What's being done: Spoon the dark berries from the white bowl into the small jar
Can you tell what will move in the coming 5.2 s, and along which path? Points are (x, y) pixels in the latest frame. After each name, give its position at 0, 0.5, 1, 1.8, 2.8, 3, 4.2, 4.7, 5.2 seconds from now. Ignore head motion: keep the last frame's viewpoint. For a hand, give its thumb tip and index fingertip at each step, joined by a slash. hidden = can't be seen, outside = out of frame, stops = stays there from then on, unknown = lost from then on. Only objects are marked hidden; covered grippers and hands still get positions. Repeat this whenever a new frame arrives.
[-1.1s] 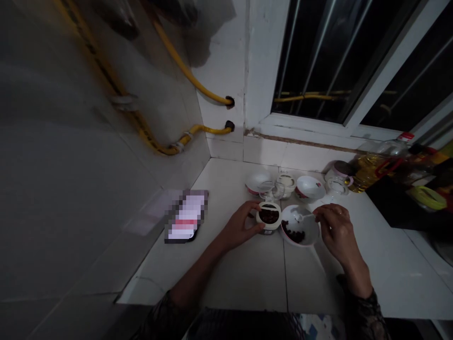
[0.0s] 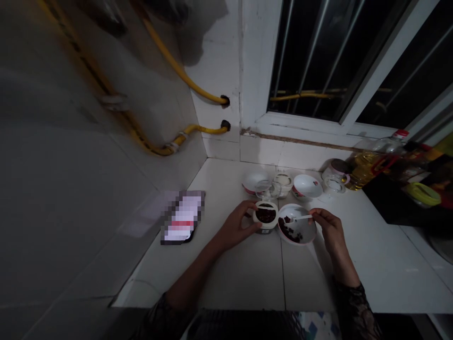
small white plastic spoon: (299, 218) (296, 209) (297, 208) (296, 218) (280, 210) (292, 206) (299, 217) (300, 215) (281, 212)
right hand: (311, 213)/(309, 214) (314, 205)/(309, 208) (313, 209)/(306, 207) (309, 211)/(305, 214) (296, 214)/(287, 214) (310, 210)/(302, 207) (312, 211)/(309, 213) (314, 210)/(312, 211) (297, 216)/(288, 215)

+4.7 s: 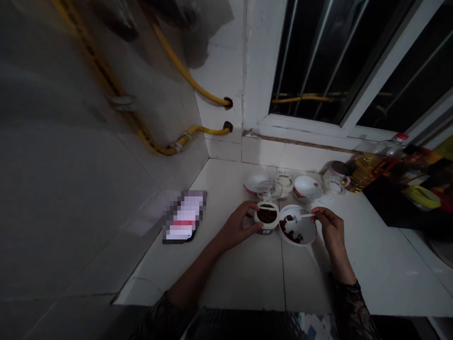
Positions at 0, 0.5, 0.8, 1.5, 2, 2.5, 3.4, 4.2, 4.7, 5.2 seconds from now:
small white plastic spoon: (301, 216) (282, 212) (297, 208) (294, 223) (299, 218) (284, 211) (293, 222) (299, 210) (284, 209) (292, 221)
right hand: (315, 211)/(312, 213) (298, 217)/(289, 216) (316, 211)/(309, 210) (305, 214)/(302, 217) (311, 212)/(310, 214) (300, 213)/(293, 214) (304, 214)/(301, 218) (315, 208)/(312, 209) (304, 215)/(294, 213) (301, 215)/(296, 217)

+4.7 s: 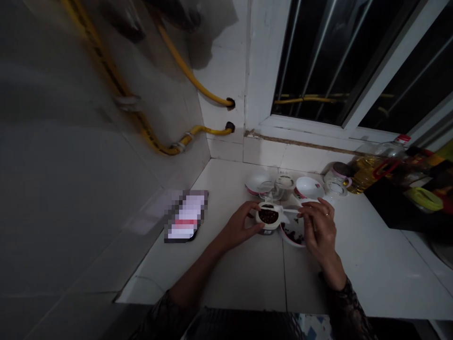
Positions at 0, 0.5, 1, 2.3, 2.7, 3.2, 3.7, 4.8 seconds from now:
small white plastic spoon: (286, 210) (293, 222) (296, 217) (315, 217) (302, 218) (318, 228) (332, 262) (278, 269)
white bowl with red pattern and dark berries: (294, 229) (294, 229) (294, 229) (294, 229) (294, 229) (312, 237) (326, 277) (272, 263)
left hand: (262, 224)/(261, 212) (262, 224)/(260, 212) (262, 224)/(260, 212) (276, 255)/(272, 244) (297, 249)/(282, 226) (310, 244)/(291, 226) (321, 301)/(299, 243) (260, 287)/(252, 239)
right hand: (306, 216)/(296, 214) (303, 216)/(298, 218) (310, 212)/(308, 214) (335, 219)/(328, 218) (314, 213)/(309, 216) (335, 230)/(327, 227) (353, 272)/(343, 266) (292, 263)/(285, 266)

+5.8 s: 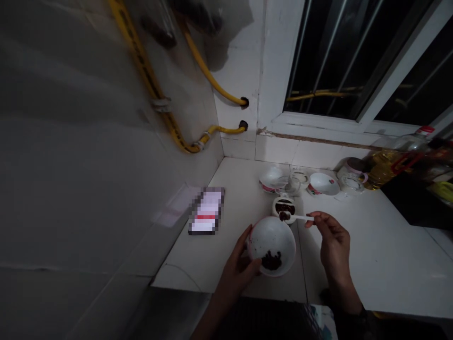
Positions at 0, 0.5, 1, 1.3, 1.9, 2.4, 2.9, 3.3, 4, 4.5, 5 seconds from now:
small white plastic spoon: (297, 217) (294, 207) (293, 236) (283, 252) (279, 246) (301, 212) (298, 209) (292, 239) (277, 248) (288, 236) (298, 203)
left hand: (260, 256)/(249, 227) (259, 256)/(251, 228) (260, 261)/(251, 229) (260, 267)/(253, 229) (259, 268)/(251, 231) (259, 263)/(250, 231) (259, 262)/(250, 230) (258, 267)/(250, 229) (260, 275)/(259, 233) (261, 267)/(253, 232) (256, 262)/(250, 232)
right hand: (315, 216)/(310, 217) (313, 217)/(299, 215) (310, 241)/(299, 238) (299, 248)/(290, 251) (297, 241)/(292, 242) (320, 214)/(315, 216) (318, 220)/(303, 214) (311, 242)/(301, 240) (291, 244)/(285, 246) (307, 235)/(301, 237) (314, 207)/(307, 208)

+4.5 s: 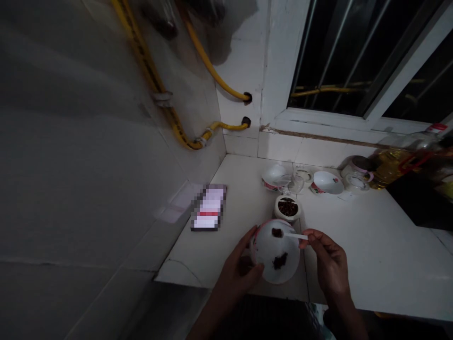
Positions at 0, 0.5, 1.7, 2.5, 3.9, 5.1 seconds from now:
small white plastic spoon: (291, 234) (301, 201) (289, 248) (285, 242) (288, 239) (282, 243)
white bowl with red pattern and dark berries: (275, 251) (273, 250) (273, 246) (272, 250) (267, 240) (264, 240)
left hand: (263, 264)/(255, 229) (258, 260)/(252, 229) (260, 265)/(257, 225) (258, 263)/(253, 227) (252, 259)/(250, 219) (249, 256)/(244, 219)
right hand: (310, 234)/(303, 236) (318, 206)/(310, 207) (309, 251)/(298, 249) (305, 241)/(297, 243) (311, 252)/(295, 246) (300, 242)/(292, 245)

